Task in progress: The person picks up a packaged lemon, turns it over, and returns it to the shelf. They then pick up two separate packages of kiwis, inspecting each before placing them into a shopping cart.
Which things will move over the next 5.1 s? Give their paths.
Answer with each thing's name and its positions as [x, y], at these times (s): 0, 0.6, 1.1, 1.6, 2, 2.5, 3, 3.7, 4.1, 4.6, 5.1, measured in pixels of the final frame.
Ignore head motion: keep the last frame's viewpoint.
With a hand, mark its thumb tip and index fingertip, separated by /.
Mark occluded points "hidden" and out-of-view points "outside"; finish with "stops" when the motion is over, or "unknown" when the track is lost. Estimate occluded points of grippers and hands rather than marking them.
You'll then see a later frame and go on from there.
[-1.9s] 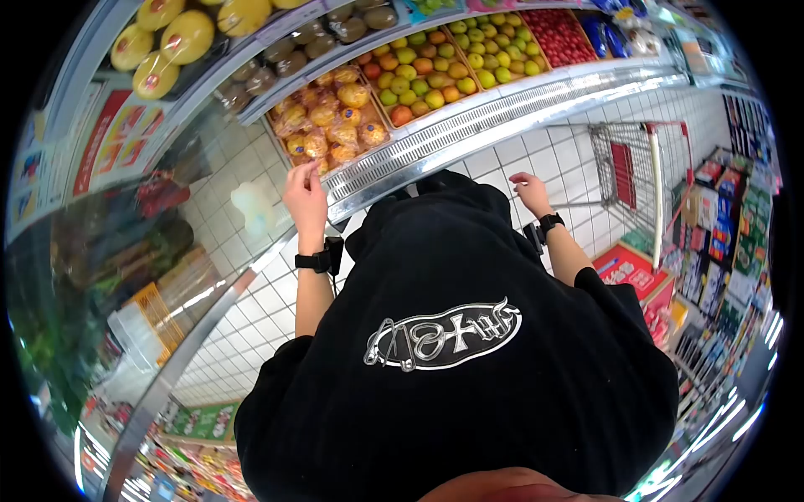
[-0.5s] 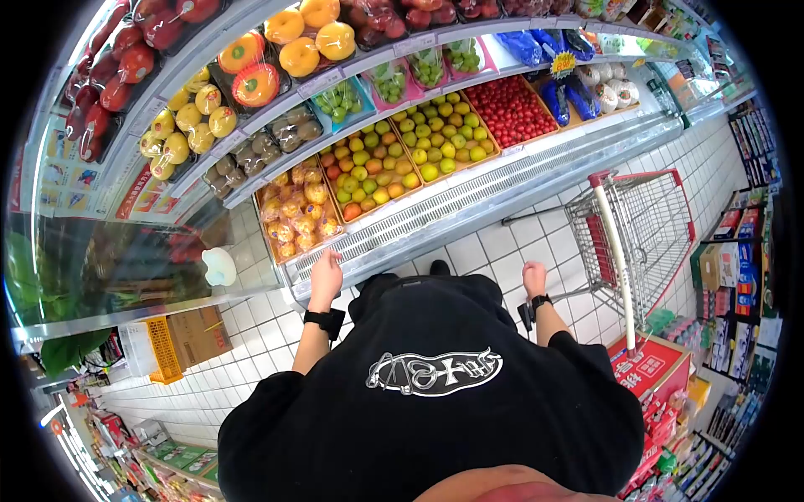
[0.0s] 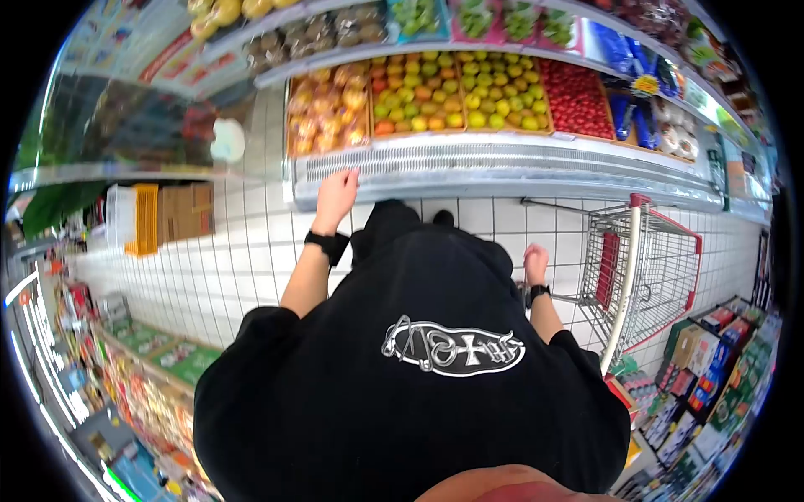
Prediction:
plastic-wrapped lemon: hidden hidden [325, 119] [316, 117] [294, 72] [280, 45] [282, 46] [272, 69] [265, 67] [248, 63] [255, 57]
left hand: [357, 174]/[354, 181] [318, 162]/[312, 156] [334, 122]/[319, 122] [329, 117]/[322, 119] [281, 80]/[285, 64] [254, 47]/[275, 37] [237, 45]/[274, 37] [235, 55]/[268, 49] [241, 68]/[261, 54] [223, 48]/[247, 39] [253, 49]/[249, 36]
right hand: [531, 256]/[524, 257] [446, 150]/[441, 148] [402, 136]/[401, 130] [386, 119]/[381, 117] [302, 65]/[311, 56] [296, 37]/[304, 35] [292, 45]/[288, 11] [299, 66]/[308, 52] [283, 49]/[287, 53] [266, 50]/[273, 10] [263, 55]/[269, 23]

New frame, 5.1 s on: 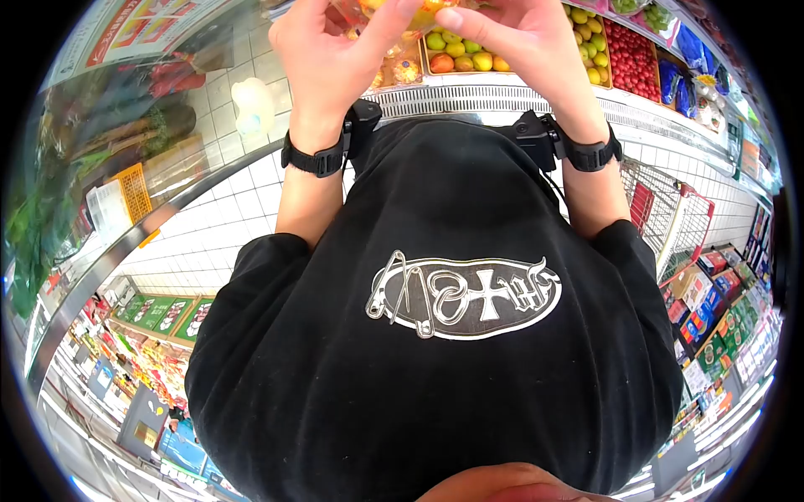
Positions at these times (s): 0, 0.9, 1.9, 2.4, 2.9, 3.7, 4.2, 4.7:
plastic-wrapped lemon: [408, 10] [458, 22] [492, 57] [491, 31] [473, 14] [462, 22] [435, 48] [387, 70]
left hand: outside [427, 31]/outside [497, 109]/[467, 3] [499, 64]/outside outside outside/[462, 1] [391, 29]/[416, 27] [366, 72]/[372, 58]
right hand: [445, 16]/outside [513, 8]/outside [508, 98]/[495, 12] [531, 8]/outside outside [498, 29]/outside [442, 9]/[444, 24] [407, 38]/[388, 29]

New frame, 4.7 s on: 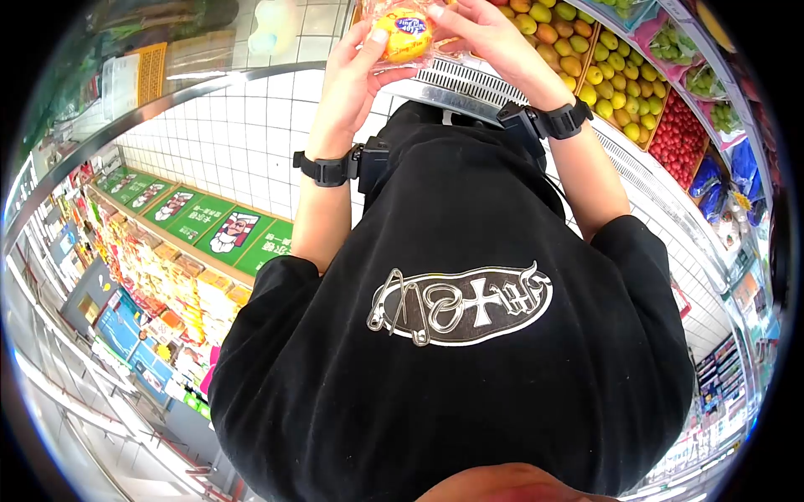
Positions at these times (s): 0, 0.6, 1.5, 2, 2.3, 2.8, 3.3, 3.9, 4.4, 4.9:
plastic-wrapped lemon: [402, 34] [451, 1] [443, 22] hidden hidden hidden hidden hidden hidden hidden
left hand: [376, 29]/[394, 17] outside [299, 24]/[310, 15] [290, 24]/[298, 14] [309, 4]/outside outside outside outside [394, 20]/outside [375, 21]/outside
right hand: [433, 8]/outside outside [438, 16]/outside outside outside outside outside outside [456, 8]/outside outside

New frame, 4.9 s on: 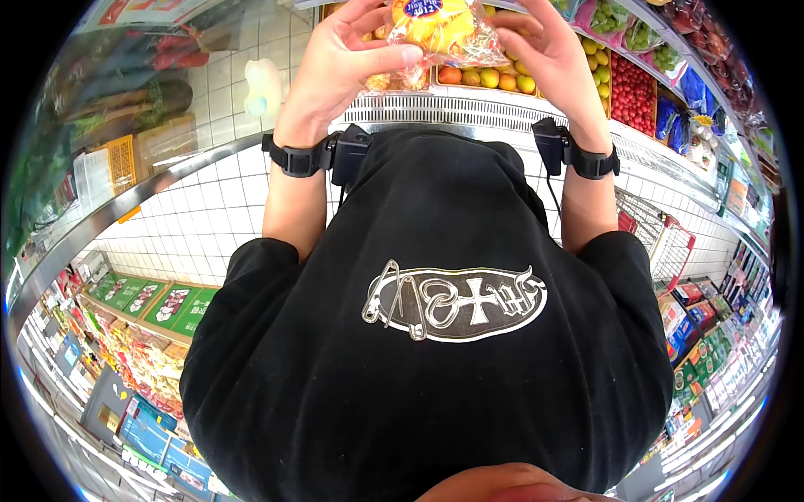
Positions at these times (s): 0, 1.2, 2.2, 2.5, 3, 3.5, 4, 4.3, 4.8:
plastic-wrapped lemon: [436, 21] [443, 55] [412, 27] [416, 24] [428, 31] [431, 45] [425, 60] [434, 49] [382, 49]
left hand: [422, 58]/outside [383, 12]/[415, 22] [323, 13]/[359, 17] [331, 9]/[368, 12] [350, 15]/[377, 19] [413, 34]/outside [394, 28]/[413, 18] [397, 49]/[411, 58] [390, 52]/[386, 30]
right hand: [485, 22]/outside [476, 39]/[465, 38] [488, 27]/[486, 33] [499, 26]/[498, 31] [468, 28]/[458, 5] [461, 34]/[448, 12] [444, 94]/[418, 21] [440, 67]/[434, 21] [427, 52]/[416, 17]

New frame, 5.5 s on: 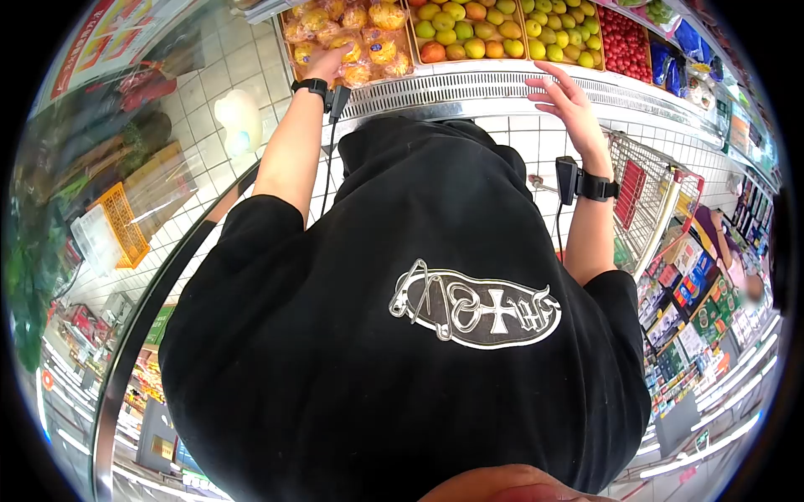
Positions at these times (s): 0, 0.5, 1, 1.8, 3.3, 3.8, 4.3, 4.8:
plastic-wrapped lemon: hidden hidden hidden hidden outside [443, 22] [448, 42] [446, 41]
left hand: [353, 43]/[336, 46] [345, 38]/[328, 41] [343, 10]/outside [401, 25]/outside [441, 41]/outside [397, 27]/outside [430, 76]/outside [434, 86]/[399, 5]
right hand: [547, 79]/[536, 64] [530, 70]/[520, 58] [533, 84]/[526, 74] [547, 142]/[541, 132] [493, 23]/outside [481, 84]/outside [480, 85]/outside [481, 80]/outside

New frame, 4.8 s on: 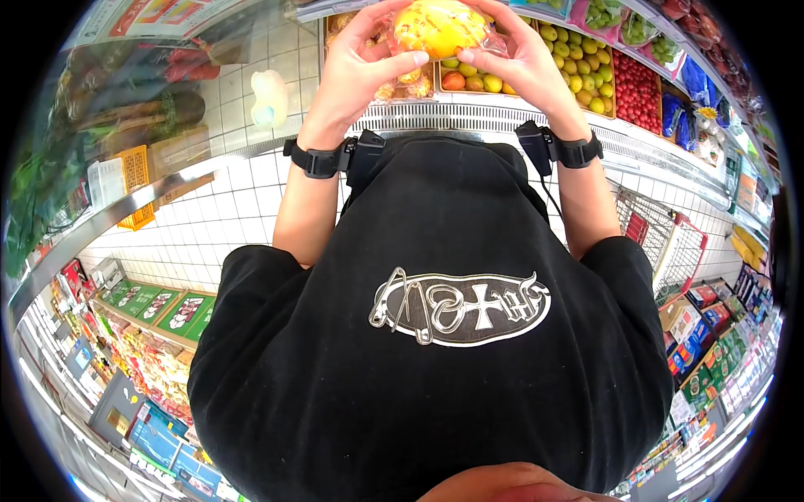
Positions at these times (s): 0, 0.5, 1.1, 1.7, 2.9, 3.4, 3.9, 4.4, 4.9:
plastic-wrapped lemon: [440, 28] [442, 31] [444, 29] [456, 32] [445, 48] [443, 43] [450, 38] [455, 41] [464, 52]
left hand: [425, 58]/[409, 1] [411, 47]/[409, 4] [397, 32]/[411, 6] [408, 29]/[415, 23] [423, 49]/[425, 44] [439, 65]/[422, 30] [442, 52]/[431, 29] [445, 58]/[439, 34] [451, 61]/[451, 45]
right hand: [464, 57]/outside [471, 48]/[466, 6] [478, 30]/[466, 5] [511, 11]/[480, 14] [479, 24]/[463, 24] [468, 29]/[464, 10] [474, 25]/[472, 6] [488, 19]/[483, 14] [503, 23]/[500, 28]

